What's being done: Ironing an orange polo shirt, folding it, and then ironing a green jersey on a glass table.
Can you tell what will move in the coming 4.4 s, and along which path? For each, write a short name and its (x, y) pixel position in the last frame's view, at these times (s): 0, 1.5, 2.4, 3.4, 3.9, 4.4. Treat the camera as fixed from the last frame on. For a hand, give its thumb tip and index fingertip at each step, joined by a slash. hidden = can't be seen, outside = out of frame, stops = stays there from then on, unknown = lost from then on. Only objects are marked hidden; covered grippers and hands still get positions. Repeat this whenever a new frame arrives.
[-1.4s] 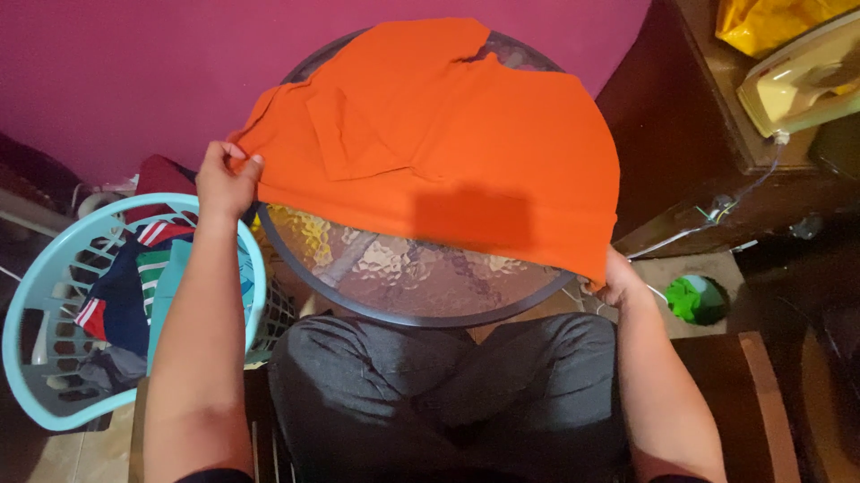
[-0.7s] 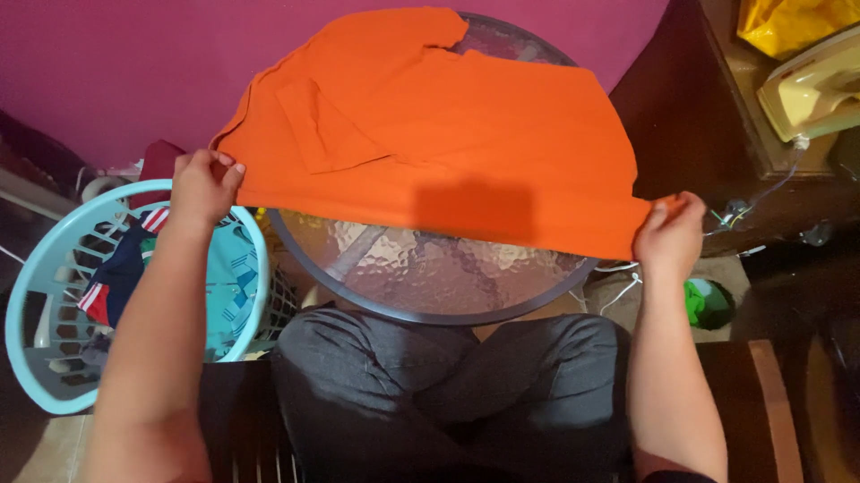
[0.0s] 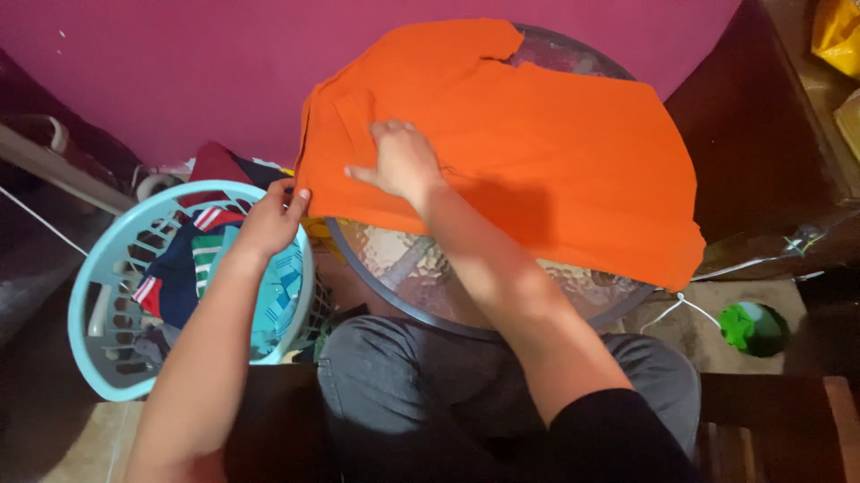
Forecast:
orange polo shirt: (486, 154) (486, 152) (501, 197) (479, 211) (495, 190) (492, 222)
left hand: (309, 194)/(294, 186) (383, 248)/(387, 218) (416, 283)/(416, 272) (401, 75)/(386, 53) (337, 46)/(337, 38) (324, 167)/(327, 151)
right hand: (361, 167)/(374, 135) (624, 273)/(625, 244) (701, 314)/(678, 292) (654, 120)/(664, 116) (731, 163)/(733, 153) (692, 269)/(683, 258)

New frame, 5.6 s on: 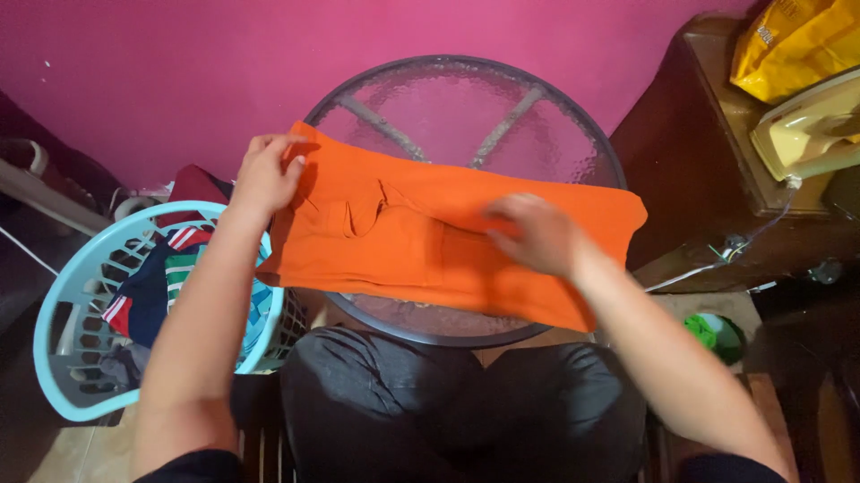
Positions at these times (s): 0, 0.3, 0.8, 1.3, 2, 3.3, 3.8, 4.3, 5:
orange polo shirt: (441, 235) (454, 231) (450, 230) (450, 235) (441, 245) (457, 232) (468, 229) (478, 236) (461, 234)
left hand: (303, 159)/(304, 142) (301, 171)/(304, 148) (301, 236)/(332, 208) (307, 250)/(319, 213) (322, 226)/(314, 190) (327, 219)/(328, 179) (309, 151)/(309, 138) (324, 153)/(310, 142) (468, 245)/(466, 204)
right hand: (498, 234)/(486, 219) (389, 230)/(357, 194) (360, 251)/(349, 240) (313, 269)/(333, 241) (400, 186)/(419, 158) (406, 214)/(384, 183) (420, 212)/(415, 170) (414, 197)/(422, 183) (538, 317)/(520, 334)

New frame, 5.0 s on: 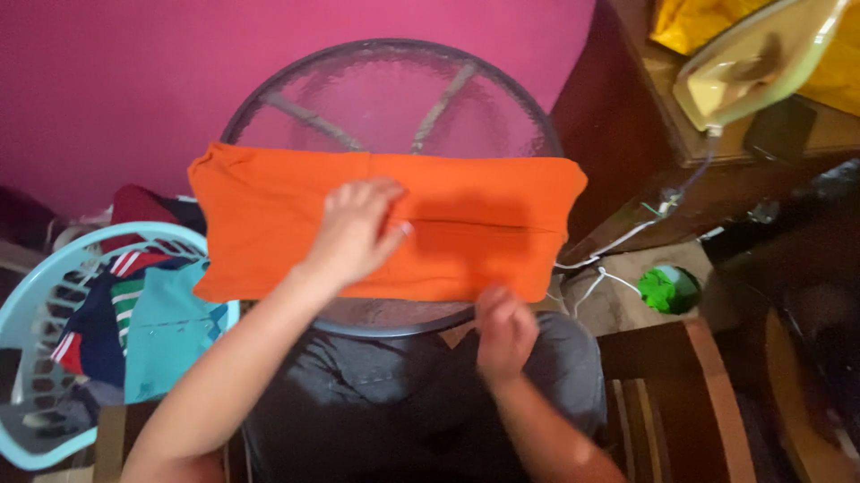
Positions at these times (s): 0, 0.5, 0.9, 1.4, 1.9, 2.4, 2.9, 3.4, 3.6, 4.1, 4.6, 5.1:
orange polo shirt: (400, 225) (383, 220) (388, 223) (406, 228) (406, 224) (380, 226) (372, 226) (372, 227) (370, 225) (395, 227) (346, 235) (345, 232)
left hand: (408, 235)/(401, 194) (560, 289)/(575, 273) (570, 283)/(579, 248) (578, 280)/(569, 229) (576, 281)/(564, 229) (487, 296)/(475, 263) (496, 287)/(498, 279) (509, 309)/(509, 285) (527, 310)/(538, 284) (573, 282)/(587, 258) (433, 291)/(432, 262) (383, 306)/(385, 277)
right hand: (486, 298)/(471, 316) (476, 320)/(472, 303) (522, 289)/(515, 272) (578, 255)/(566, 234) (628, 198)/(609, 171) (562, 166)/(548, 157) (522, 157)/(516, 152) (528, 160)/(535, 145) (527, 173)/(541, 164) (582, 144)/(583, 134) (418, 133)/(411, 130) (426, 157)/(422, 143)

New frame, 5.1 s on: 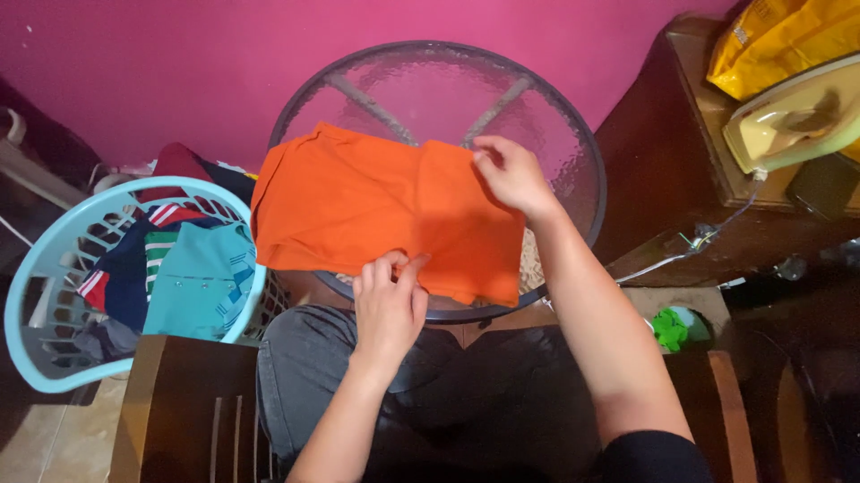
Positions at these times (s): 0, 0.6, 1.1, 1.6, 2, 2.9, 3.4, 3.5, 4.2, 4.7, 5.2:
orange polo shirt: (390, 212) (392, 212) (411, 219) (456, 247) (423, 223) (383, 240) (334, 161) (308, 121) (404, 199) (439, 211) (445, 222)
left hand: (416, 286)/(425, 258) (475, 298)/(471, 267) (511, 261)/(497, 234) (506, 310)/(493, 229) (458, 308)/(448, 214) (346, 291)/(339, 278) (281, 139)/(273, 119) (266, 104)/(254, 80) (398, 295)/(409, 272) (517, 286)/(519, 255) (398, 170)/(384, 149)
right hand: (477, 155)/(474, 142) (550, 263)/(549, 238) (564, 257)/(547, 236) (544, 228)/(529, 204) (487, 208)/(485, 172) (504, 317)/(499, 317) (447, 365)/(439, 367) (443, 368)/(435, 369) (481, 319)/(472, 323) (499, 297)/(534, 272) (488, 279)/(520, 248)

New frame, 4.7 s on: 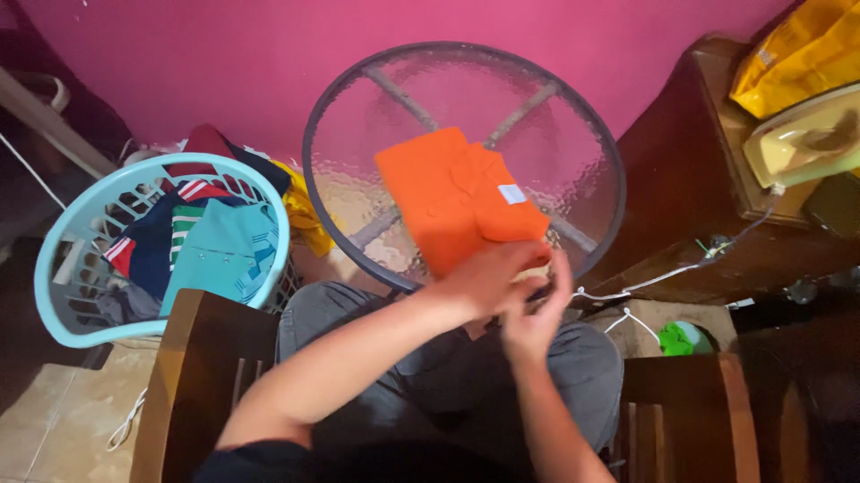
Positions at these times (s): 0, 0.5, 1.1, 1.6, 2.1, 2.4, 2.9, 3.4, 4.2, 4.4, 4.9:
orange polo shirt: (460, 201) (464, 215) (465, 210) (427, 172) (228, 231) (112, 265) stops
green Celtics jersey: (184, 228) (184, 228) (184, 228) (184, 228) (184, 228) (184, 228) (184, 228) (184, 228) (187, 237) (190, 237) (64, 109)
left hand: (535, 274)/(538, 246) (423, 159)/(411, 138) (436, 199)/(406, 191) (386, 137)/(368, 110) unknown
right hand: (517, 283)/(553, 261) (507, 266)/(540, 239) (522, 202)/(545, 205) (556, 206)/(559, 198) (548, 218)/(549, 207) (548, 218)/(548, 209) (550, 218)/(554, 213) (577, 235)/(582, 232) (577, 235)/(582, 231) (576, 235)/(582, 232) (571, 231)/(574, 226)

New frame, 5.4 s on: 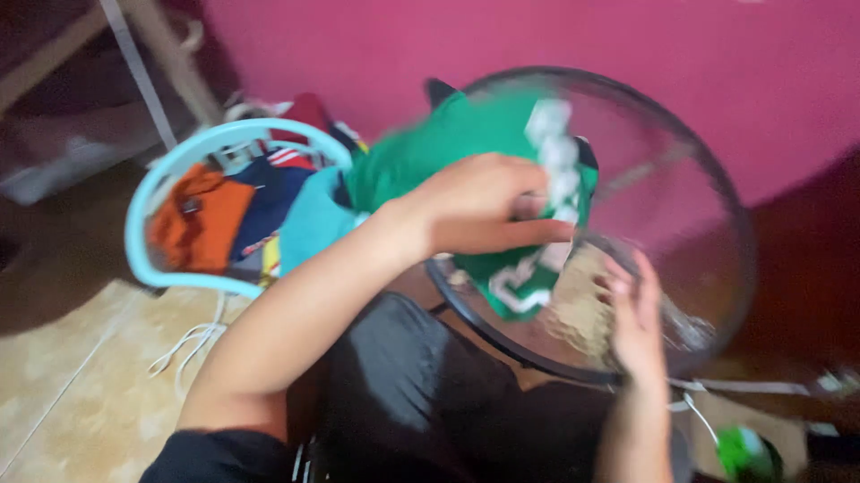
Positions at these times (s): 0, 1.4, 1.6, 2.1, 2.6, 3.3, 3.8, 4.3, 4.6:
green Celtics jersey: (484, 168) (594, 405) (622, 390) (576, 446) outside outside outside outside outside
left hand: (567, 227)/(519, 208) outside outside (583, 393)/(573, 300) (522, 441)/(502, 415) outside outside outside outside
right hand: (622, 284)/(639, 256) (655, 273)/(658, 248) (685, 296)/(696, 265) (568, 431)/(584, 385) outside/(525, 438) (555, 450)/(543, 435) outside outside outside

